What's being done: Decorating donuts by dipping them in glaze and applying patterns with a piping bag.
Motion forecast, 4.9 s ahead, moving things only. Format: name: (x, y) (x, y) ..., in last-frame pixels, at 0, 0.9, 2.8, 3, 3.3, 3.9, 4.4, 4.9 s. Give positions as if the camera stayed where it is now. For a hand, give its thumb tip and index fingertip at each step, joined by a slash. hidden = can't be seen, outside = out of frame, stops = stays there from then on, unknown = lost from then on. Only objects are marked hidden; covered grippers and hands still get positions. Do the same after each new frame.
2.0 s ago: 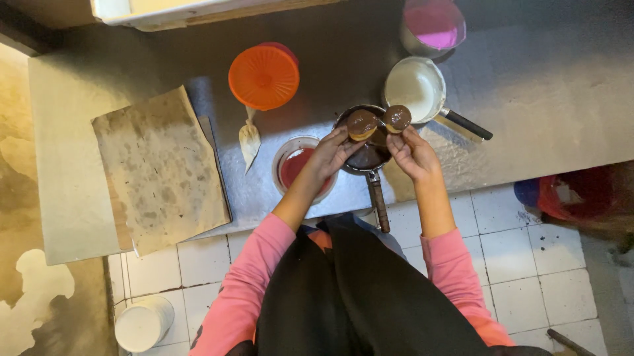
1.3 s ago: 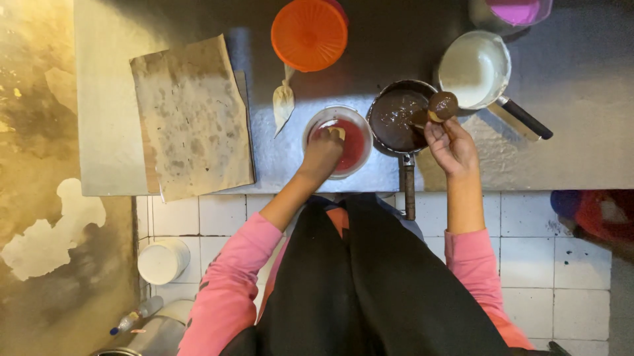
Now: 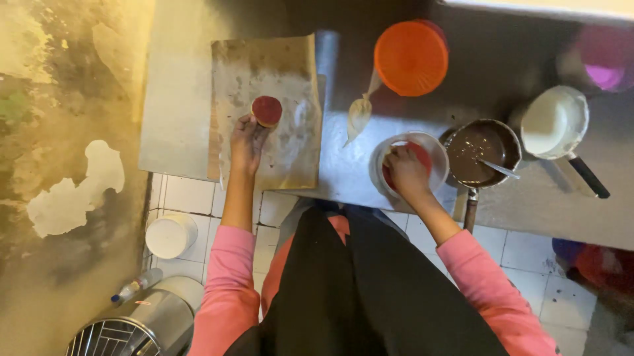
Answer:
small round donut: (266, 111) (228, 85) stops
small round donut: (389, 156) (414, 169) (251, 86) stops
small round donut: hidden hidden hidden outside outside (287, 134) (325, 190) (368, 176)
small round donut: hidden hidden hidden hidden outside (319, 86) (358, 187) (482, 182)
left hand: (254, 119)/(255, 115) (234, 103)/(229, 94) (265, 172)/(251, 143) (263, 171)/(249, 142) (266, 173)/(252, 145) (272, 177)/(280, 113) (328, 195)/(339, 172) (354, 163)/(378, 165)
right hand: (389, 164)/(389, 158) (429, 176)/(429, 173) outside outside outside (309, 163)/(310, 106) (351, 196)/(365, 179) (498, 183)/(476, 171)

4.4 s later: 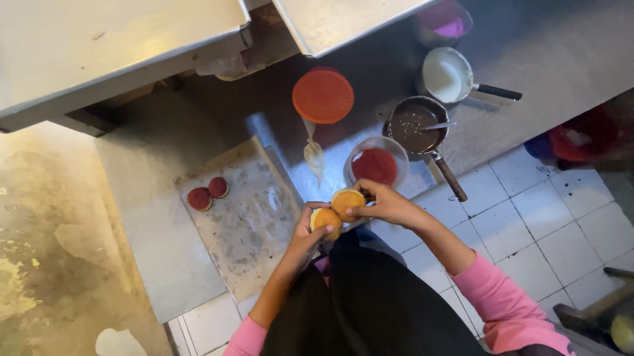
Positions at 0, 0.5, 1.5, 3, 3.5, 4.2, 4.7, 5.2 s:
small round donut: (326, 223) (351, 191) (397, 117) (389, 144) (354, 171) (310, 174) (241, 179) (245, 180)
small round donut: (348, 204) (431, 139) (435, 106) (437, 107) (425, 115) (371, 155) (378, 161) (275, 164)
left hand: (331, 225)/(326, 203) (332, 188)/(349, 179) (392, 118)/(385, 118) (373, 145)/(375, 143) (365, 177)/(362, 177) (300, 187)/(298, 182) (237, 188)/(235, 187) (245, 197)/(240, 197)
right hand: (348, 213)/(348, 195) (437, 134)/(417, 137) (435, 111)/(433, 114) (442, 116)/(433, 111) (434, 122)/(426, 119) (376, 163)/(372, 158) (385, 161)/(383, 159) (293, 159)/(289, 158)

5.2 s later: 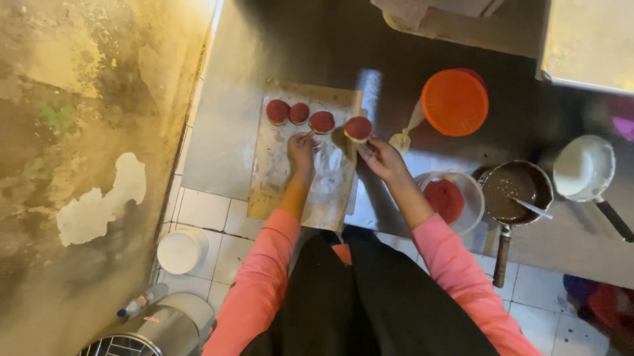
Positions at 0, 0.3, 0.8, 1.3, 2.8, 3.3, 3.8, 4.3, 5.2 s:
small round donut: (358, 130) (348, 122) (337, 120) stops
small round donut: hidden hidden hidden hidden outside (593, 49) (450, 222) (437, 195) (471, 179)
small round donut: hidden hidden hidden outside outside outside (476, 267) (523, 233) (508, 186)
small round donut: hidden hidden hidden outside (588, 50) stops
left hand: (308, 136)/(304, 133) (310, 149)/(307, 141) (316, 162)/(313, 143) (319, 184)/(317, 167) (322, 191)/(319, 176) (331, 186)/(331, 170) (433, 223)/(449, 191) (428, 185)/(440, 177) (466, 180)/(461, 169)
right hand: (374, 136)/(371, 132) (355, 128)/(354, 124) (342, 154)/(340, 144) outside outside outside (469, 285)/(451, 243) (522, 239)/(515, 215) (500, 187)/(507, 188)

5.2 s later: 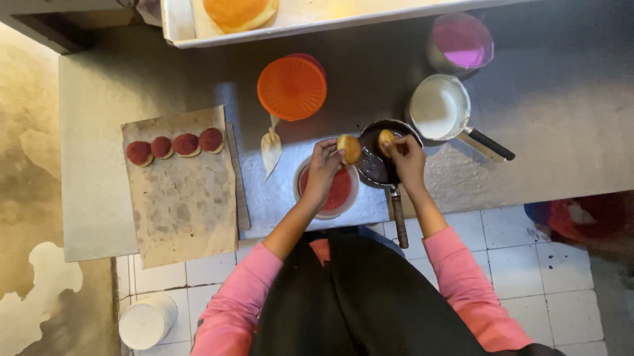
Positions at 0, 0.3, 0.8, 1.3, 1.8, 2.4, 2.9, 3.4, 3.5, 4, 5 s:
small round donut: (348, 149) (382, 139) (393, 137) (381, 135) (359, 152) (312, 183) (319, 179) (220, 176) (186, 174) (132, 174) (118, 186)
small round donut: (386, 142) (413, 141) (407, 137) (416, 138) (424, 136) (409, 141) (367, 163) (295, 187) (295, 188) (295, 158) (143, 175)
left hand: (341, 152)/(338, 143) (375, 140)/(370, 134) (385, 144)/(385, 136) (368, 140)/(372, 134) (344, 149)/(347, 148) (324, 190)/(323, 187) (304, 176)/(307, 172) (229, 181)/(232, 175) (201, 183)/(202, 176) (154, 178)/(155, 176) (158, 202)/(154, 193)
right hand: (385, 146)/(392, 144) (421, 144)/(421, 144) (402, 145)/(404, 144) (424, 148)/(418, 143) (428, 148)/(421, 140) (419, 151)/(412, 144) (389, 158)/(384, 157) (317, 191)/(313, 187) (321, 193)/(317, 191) (346, 160)/(345, 157) (198, 169)/(204, 157)

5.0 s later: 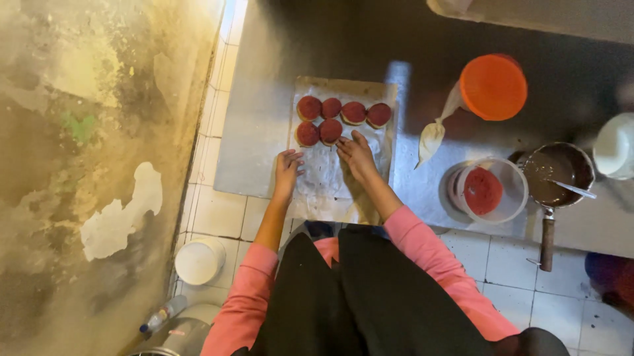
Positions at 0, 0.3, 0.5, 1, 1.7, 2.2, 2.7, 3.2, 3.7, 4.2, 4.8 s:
small round donut: outside outside outside outside outside (525, 181) (541, 169) (554, 172) (545, 168) (517, 190) (490, 189)
small round donut: hidden outside outside outside (610, 189) (548, 179) (582, 179) (581, 176) (572, 179) (570, 178) (563, 183)
left hand: (297, 160)/(294, 150) (298, 152)/(297, 141) (432, 132)/(451, 119) outside outside (512, 177)/(514, 164) (535, 169)/(524, 160) (545, 174)/(542, 173) (523, 162)/(532, 161) (495, 176)/(496, 177) (481, 196)/(479, 193)
right hand: (348, 141)/(352, 130) (407, 166)/(398, 157) outside outside (600, 197)/(613, 188) (537, 188)/(547, 183) (587, 186)/(582, 184) (576, 185)/(575, 178) (572, 192)/(565, 183) (572, 192)/(567, 182) (568, 196)/(559, 188)

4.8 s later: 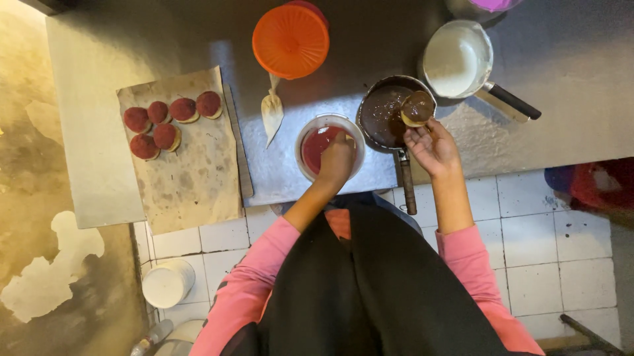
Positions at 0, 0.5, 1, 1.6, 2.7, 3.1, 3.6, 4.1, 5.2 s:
small round donut: (344, 140) (335, 145) (333, 144) (324, 148) (216, 132) (193, 129) stops
small round donut: (417, 109) (416, 109) (408, 106) (361, 132) (334, 165) (303, 129) (235, 121) (219, 125) (219, 125)
round orange plastic lid: (290, 42) (290, 42) (290, 42) (290, 42) (290, 42) (290, 42) (290, 42) (290, 42) (342, 136)
left hand: (350, 149)/(351, 146) (329, 144)/(330, 139) (335, 153)/(335, 148) (309, 152)/(312, 148) (208, 150)/(212, 146) (203, 174)/(203, 166) (212, 203)/(211, 188) (205, 192)/(207, 178) (316, 126)/(309, 113)
right hand: (429, 119)/(421, 114) (430, 118)/(423, 112) (424, 115)/(414, 107) (383, 126)/(378, 125) (344, 160)/(351, 156) (340, 134)/(338, 127) (258, 122)/(258, 117) (312, 69)/(314, 80) (366, 140)/(374, 149)

